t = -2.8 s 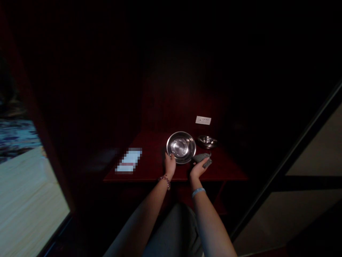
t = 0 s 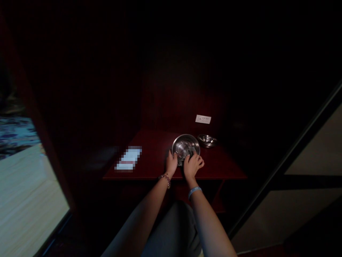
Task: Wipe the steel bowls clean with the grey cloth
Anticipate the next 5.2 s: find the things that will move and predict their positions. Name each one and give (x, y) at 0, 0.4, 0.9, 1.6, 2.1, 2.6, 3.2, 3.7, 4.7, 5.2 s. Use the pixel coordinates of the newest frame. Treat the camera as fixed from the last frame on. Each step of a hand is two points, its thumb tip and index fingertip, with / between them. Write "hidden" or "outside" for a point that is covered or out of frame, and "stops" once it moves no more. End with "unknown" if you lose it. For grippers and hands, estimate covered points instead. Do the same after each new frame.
right hand: (190, 156)/(193, 152) (183, 155)/(188, 146) (192, 153)/(186, 154) (182, 158)/(183, 153) (180, 158)/(178, 156) stops

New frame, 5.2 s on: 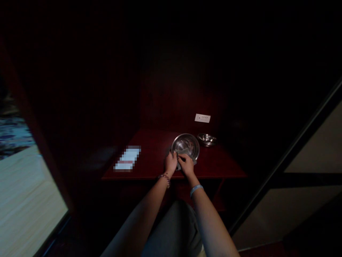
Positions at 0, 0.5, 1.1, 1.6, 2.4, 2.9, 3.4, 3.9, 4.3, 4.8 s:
large steel bowl: (185, 149) (185, 149) (185, 149) (186, 149) (188, 148) (188, 147) (179, 143) (188, 143) (186, 144) (190, 144)
grey cloth: (186, 155) (187, 155) (187, 157) (199, 151) (197, 158) (187, 159) (189, 150) (194, 151) (191, 152) (194, 151)
left hand: (175, 152)/(176, 153) (175, 152)/(176, 153) (174, 152)/(176, 153) (175, 153)/(177, 153) (185, 155)/(180, 149) (175, 151)/(177, 151) (170, 150)/(173, 149) (186, 154)/(185, 150) (180, 153)/(180, 150) (184, 153)/(183, 150)
right hand: (179, 158)/(177, 156) (179, 158)/(178, 154) (178, 167)/(177, 158) (190, 163)/(189, 155) (186, 163)/(186, 157) (191, 158)/(194, 154) (190, 151)/(199, 151) (191, 152)/(189, 152) (189, 152)/(187, 152) (191, 152)/(190, 151)

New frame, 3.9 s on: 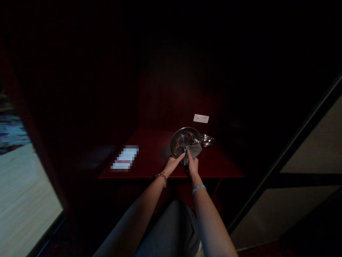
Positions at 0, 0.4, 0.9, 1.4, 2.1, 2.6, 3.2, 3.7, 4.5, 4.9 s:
left hand: (184, 154)/(183, 150) (178, 153)/(178, 151) (182, 153)/(182, 150) (181, 153)/(182, 152) (169, 147)/(171, 147) (169, 147)/(171, 147) (180, 151)/(179, 147) stops

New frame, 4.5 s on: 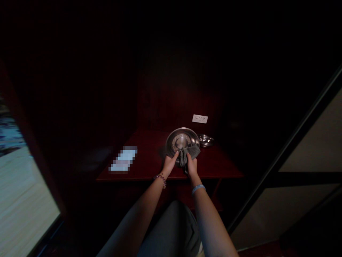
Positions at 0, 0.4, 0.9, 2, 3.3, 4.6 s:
right hand: (188, 153)/(186, 152) (188, 153)/(186, 152) (187, 153)/(186, 152) (189, 152)/(194, 150) (190, 152)/(196, 154) (186, 153)/(186, 153)

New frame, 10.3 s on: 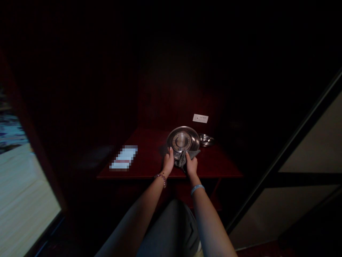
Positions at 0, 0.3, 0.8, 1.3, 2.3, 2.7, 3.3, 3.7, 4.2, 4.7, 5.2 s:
left hand: (172, 148)/(177, 152) (172, 148)/(177, 152) (172, 148)/(177, 152) (171, 148)/(177, 153) (177, 150)/(178, 150) (182, 154)/(181, 153) (176, 149)/(176, 146) (182, 154)/(181, 152) (174, 148)/(175, 149) (177, 151)/(176, 150) (178, 152)/(175, 151)

